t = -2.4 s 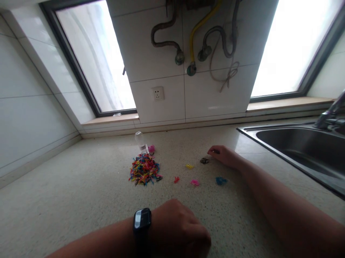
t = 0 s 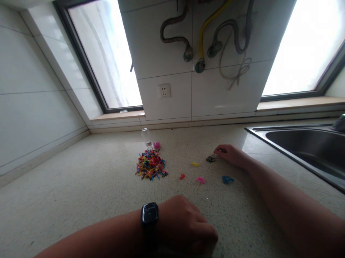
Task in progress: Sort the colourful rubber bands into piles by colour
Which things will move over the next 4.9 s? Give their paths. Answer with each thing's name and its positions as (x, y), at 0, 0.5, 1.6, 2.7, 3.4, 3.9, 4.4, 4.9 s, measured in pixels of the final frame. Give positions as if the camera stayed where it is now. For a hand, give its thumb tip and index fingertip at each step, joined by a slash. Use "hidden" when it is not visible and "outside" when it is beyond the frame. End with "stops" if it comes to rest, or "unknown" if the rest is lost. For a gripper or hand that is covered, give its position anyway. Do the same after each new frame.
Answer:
bright pink rubber band: hidden hidden hidden hidden (185, 176) (200, 184) stops
left hand: (206, 244)/(208, 241) (206, 244)/(208, 241) (169, 170)/(166, 171) (163, 166)/(160, 166) (183, 177)/(185, 177) (194, 193)/(205, 181) (195, 200)/(200, 192) (196, 200)/(205, 185)

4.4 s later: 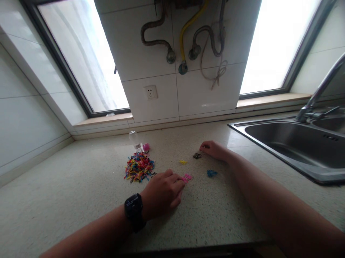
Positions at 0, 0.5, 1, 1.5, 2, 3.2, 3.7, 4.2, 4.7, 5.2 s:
blue rubber band: hidden hidden hidden hidden hidden hidden hidden hidden (151, 160) (157, 151)
left hand: (181, 195)/(186, 187) (183, 195)/(190, 180) (185, 200)/(191, 191) (202, 254)/(207, 238) (202, 254)/(208, 238) (200, 254)/(208, 237) (200, 254)/(209, 237) (198, 250)/(210, 236) (199, 250)/(208, 236) (198, 254)/(209, 237)
right hand: (201, 149)/(201, 151) (201, 149)/(201, 150) (201, 149)/(201, 150) (201, 149)/(201, 151) (201, 149)/(201, 151) (192, 149)/(192, 151) (187, 149)/(187, 150) (162, 158)/(160, 157) (151, 161)/(152, 161) (157, 154)/(159, 153)

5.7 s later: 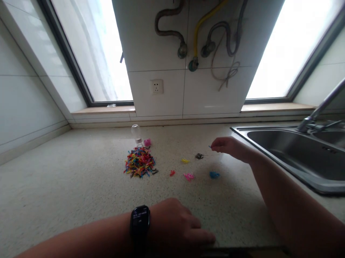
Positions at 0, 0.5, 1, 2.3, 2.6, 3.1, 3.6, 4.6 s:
blue rubber band: (210, 147) (214, 172) hidden hidden hidden hidden hidden hidden
left hand: (203, 255)/(211, 241) (205, 253)/(214, 242) (204, 255)/(213, 242) (202, 254)/(209, 242) (176, 187)/(182, 184) (156, 158)/(155, 158) stops
right hand: (212, 151)/(211, 151) (218, 174)/(215, 171) (211, 147)/(212, 150) (209, 153)/(211, 155) stops

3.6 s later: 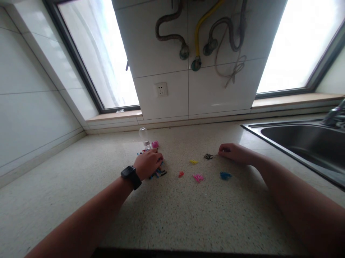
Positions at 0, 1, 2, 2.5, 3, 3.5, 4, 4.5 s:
pale pink rubber band: hidden hidden (185, 178) (193, 182) (202, 187) (202, 184) stops
left hand: (162, 160)/(162, 161) (162, 161)/(161, 162) (184, 178)/(185, 179) (197, 200)/(205, 179) (200, 210)/(204, 201) (197, 204)/(200, 183) (201, 217)/(197, 214) (204, 227)/(197, 222)
right hand: (219, 153)/(220, 155) (219, 154)/(220, 155) (219, 154)/(220, 155) (219, 154)/(220, 155) (218, 154)/(220, 155) (218, 154)/(220, 155) (217, 152)/(218, 153) (175, 164)/(166, 161)

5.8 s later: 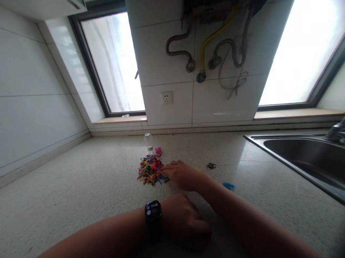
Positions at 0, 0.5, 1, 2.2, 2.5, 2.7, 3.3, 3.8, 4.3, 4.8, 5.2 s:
red rubber band: hidden hidden hidden hidden hidden hidden hidden (162, 164) (181, 171) (184, 180) (185, 182)
right hand: (172, 176)/(161, 173) (175, 170)/(166, 170) (172, 175)/(163, 168) (166, 182)/(158, 175) (167, 177)/(159, 170) (166, 183)/(157, 176) (169, 177)/(155, 170) (169, 172)/(159, 166) (182, 170)/(180, 171) (187, 177)/(183, 179) (204, 156)/(201, 157)

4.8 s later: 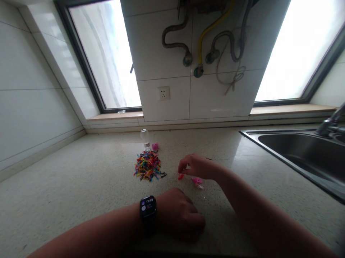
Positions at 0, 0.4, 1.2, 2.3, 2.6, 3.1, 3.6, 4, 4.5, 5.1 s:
yellow rubber band: hidden hidden hidden hidden hidden (172, 164) (193, 162) (193, 165) (195, 166) hidden
left hand: (202, 232)/(193, 225) (201, 233)/(191, 225) (174, 178)/(172, 179) (159, 163)/(154, 165) (162, 158)/(161, 159) (170, 166)/(173, 165) (186, 171)/(195, 161) (188, 171)/(195, 165) (179, 167)/(185, 169) (177, 168)/(182, 170)
right hand: (183, 172)/(179, 174) (200, 151)/(197, 152) (212, 151)/(209, 150) (211, 151)/(208, 151) (211, 151)/(208, 151) (210, 151)/(207, 151) (210, 151)/(207, 151) (210, 151)/(207, 151) (202, 157)/(196, 152) (188, 164)/(183, 164)

